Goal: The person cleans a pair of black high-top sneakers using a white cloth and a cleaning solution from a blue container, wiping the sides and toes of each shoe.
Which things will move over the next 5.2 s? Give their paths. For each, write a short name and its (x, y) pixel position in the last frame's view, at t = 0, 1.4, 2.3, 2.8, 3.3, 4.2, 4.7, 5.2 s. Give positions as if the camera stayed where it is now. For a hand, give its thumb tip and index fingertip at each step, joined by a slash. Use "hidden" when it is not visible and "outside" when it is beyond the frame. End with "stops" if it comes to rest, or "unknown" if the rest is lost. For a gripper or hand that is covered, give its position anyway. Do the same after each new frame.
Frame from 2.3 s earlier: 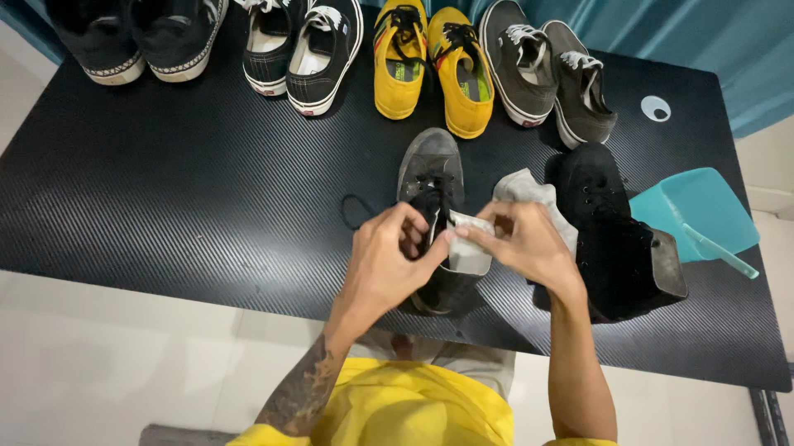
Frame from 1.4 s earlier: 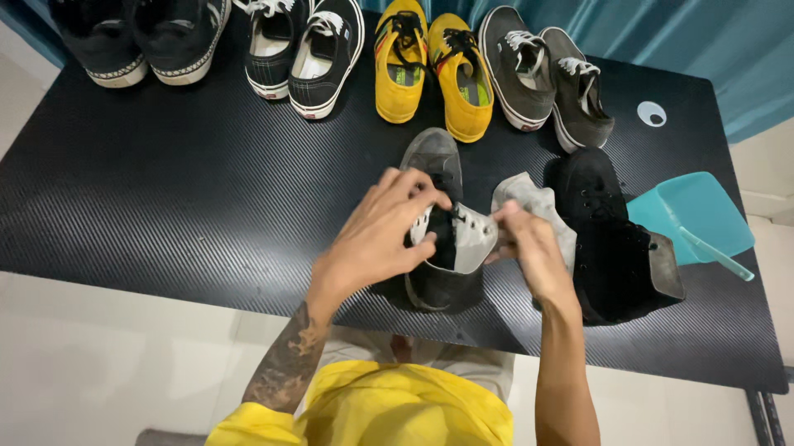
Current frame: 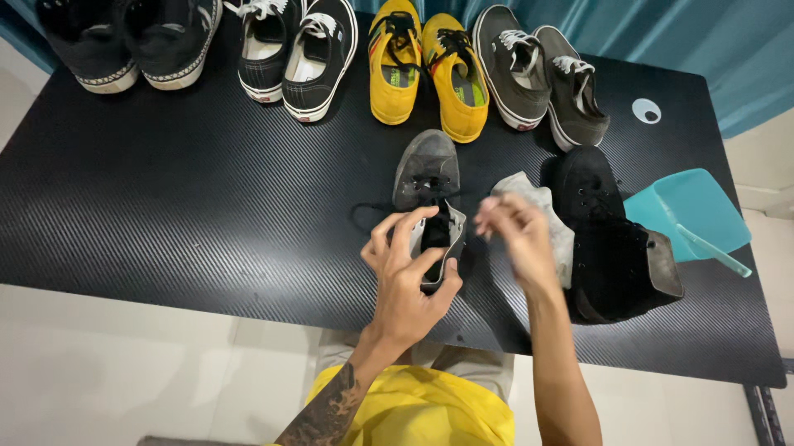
black shoelace: (447, 198) (453, 199) (419, 197) (420, 198) (421, 196) (428, 194) (424, 196) (389, 231)
left hand: (452, 260)/(450, 262) (468, 271)/(455, 259) (391, 224)/(403, 231) (420, 216)/(426, 209) (409, 200)/(409, 202) (396, 186)/(404, 191) (341, 162)/(349, 162) (316, 186)/(319, 182)
right hand: (486, 204)/(482, 208) (493, 192)/(480, 194) (491, 238)/(497, 216) (488, 235)/(459, 247) (486, 236)/(458, 247) (472, 196)/(461, 212) (479, 198)/(474, 194) (562, 171)/(554, 144)

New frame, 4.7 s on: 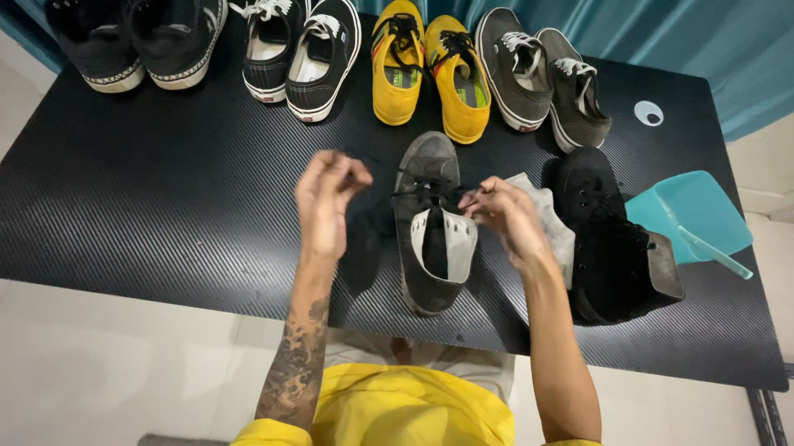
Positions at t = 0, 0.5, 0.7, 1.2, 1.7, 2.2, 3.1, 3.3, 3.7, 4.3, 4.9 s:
black shoelace: (424, 195) (389, 229) (387, 231) (329, 205) (329, 205) (437, 192) (494, 209) (494, 217) (439, 196) (439, 192) (415, 193)
left hand: (343, 160)/(350, 160) (318, 184)/(320, 180) (350, 219)/(325, 229) (415, 231)/(405, 238) (406, 234)/(394, 234) (399, 236)/(393, 238) (399, 235)/(397, 240) (404, 237)/(397, 239) (436, 194)/(435, 203) (435, 199)/(434, 198) (400, 188)/(396, 203)
right hand: (480, 197)/(475, 194) (562, 171)/(555, 144) (517, 198)/(533, 162) (469, 235)/(471, 234) (503, 206)/(478, 226) (464, 209)/(455, 202) (567, 182)/(556, 177) (546, 193)/(565, 179) (477, 225)/(479, 226) (490, 223)/(494, 233) (489, 226)/(491, 232)

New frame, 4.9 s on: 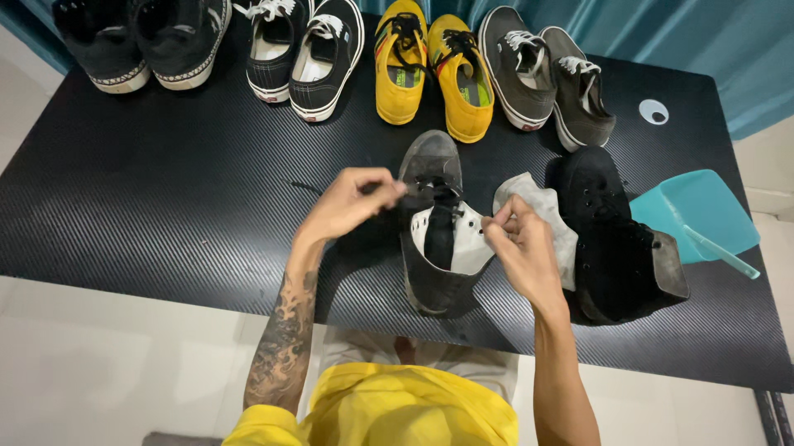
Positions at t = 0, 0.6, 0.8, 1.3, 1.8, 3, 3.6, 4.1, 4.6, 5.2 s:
black shoelace: (416, 192) (391, 193) (379, 197) (412, 180) (349, 193) (426, 186) (424, 189) (436, 189) (422, 191) (424, 190)
left hand: (402, 187)/(398, 202) (351, 163)/(357, 176) (369, 175)/(361, 153) (399, 184)/(396, 177) (425, 225)/(411, 235) (388, 228)/(399, 241) stops
right hand: (490, 225)/(492, 231) (489, 225)/(491, 230) (487, 224)/(489, 229) (488, 225)/(491, 232) (477, 221)/(454, 197) (438, 216)/(442, 214) (433, 217)/(437, 217) (449, 205)/(453, 205) (427, 219)/(431, 217) (436, 212)/(437, 211)

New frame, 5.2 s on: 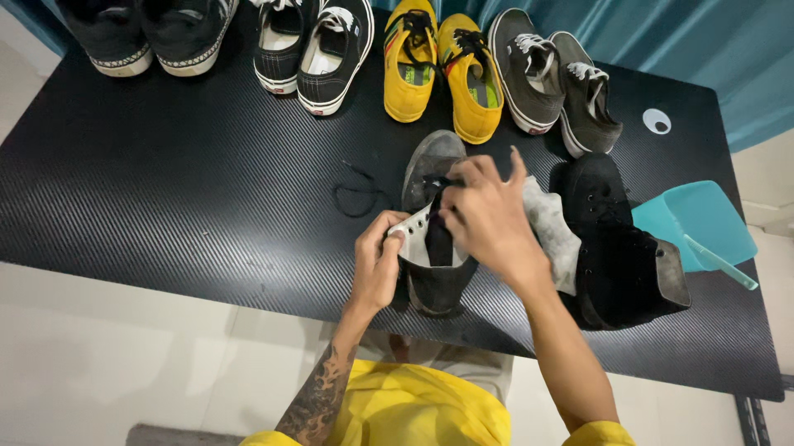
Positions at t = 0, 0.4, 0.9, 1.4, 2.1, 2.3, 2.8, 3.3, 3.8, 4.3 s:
black shoelace: (434, 191) (432, 191) (448, 193) (471, 205) (378, 194) (378, 194) (450, 200) (455, 193) (445, 188) (450, 195)
left hand: (398, 228)/(408, 243) (398, 226)/(409, 241) (400, 228)/(408, 240) (403, 227)/(409, 240) (402, 235)/(400, 245) (403, 237)/(401, 241) (445, 221)/(456, 199) (455, 197)/(439, 195) (439, 186)/(438, 184) (460, 209)/(448, 206)
right hand: (445, 213)/(447, 212) (445, 214)/(438, 196) (471, 228)/(454, 197) (507, 226)/(511, 209) (490, 230)/(504, 237) (494, 232)/(506, 244) (485, 231)/(496, 244) stops

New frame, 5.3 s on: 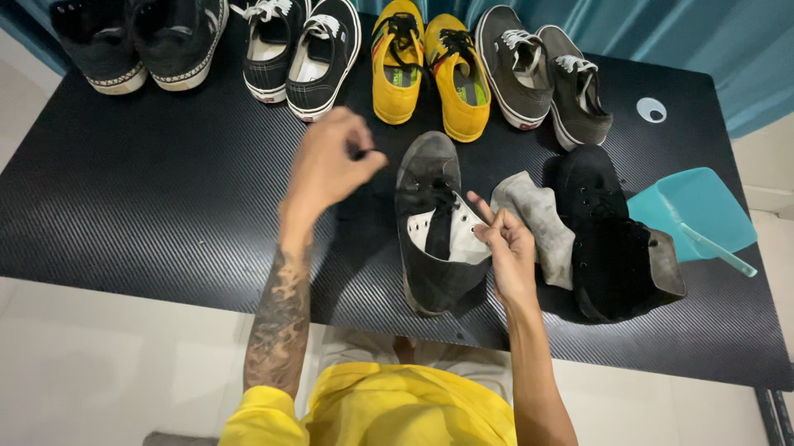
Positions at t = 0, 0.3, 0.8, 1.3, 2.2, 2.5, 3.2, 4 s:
black shoelace: (391, 180) (373, 195) (436, 190) (375, 198) (357, 197) (413, 193) (413, 194) (438, 187)
left hand: (381, 160)/(366, 157) (337, 188)/(331, 173) (440, 203)/(430, 202) (360, 190)/(344, 178) (390, 219)/(388, 229) (386, 220)/(384, 232) (385, 224)/(385, 232) (388, 218)/(386, 231)
right hand: (476, 229)/(492, 243) (475, 228)/(491, 242) (477, 228)/(491, 244) (479, 229)/(492, 244) (473, 226)/(471, 199) (426, 216)/(431, 211) (428, 209)/(427, 200) (481, 188)/(494, 167)

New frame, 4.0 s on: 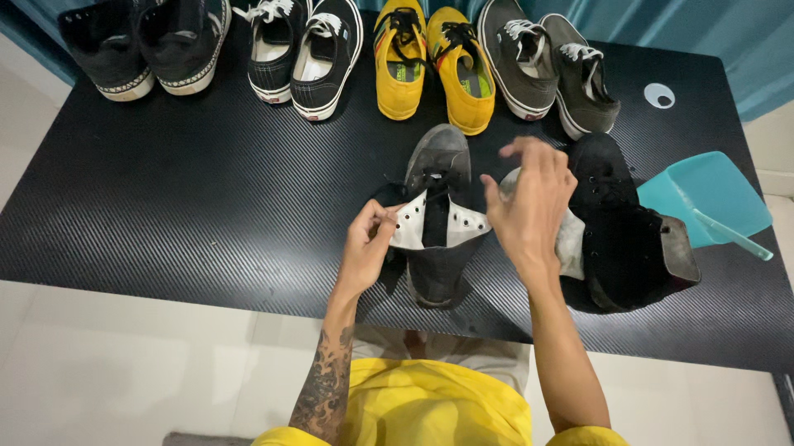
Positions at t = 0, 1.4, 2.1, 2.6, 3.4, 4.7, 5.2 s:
black shoelace: (447, 181) (430, 181) (439, 182) (456, 184) (422, 183) (434, 170) (366, 198)
left hand: (397, 214)/(396, 226) (393, 220)/(393, 229) (393, 221)/(393, 230) (396, 218)/(395, 228) (408, 185)/(402, 182) (416, 165)/(419, 170) (292, 181)/(302, 195)
right hand: (489, 181)/(502, 159) (438, 209)/(440, 201) (445, 200)/(448, 195) (477, 193)/(486, 193) (460, 218)/(472, 218) (480, 215)/(487, 226) (478, 215)/(485, 225)

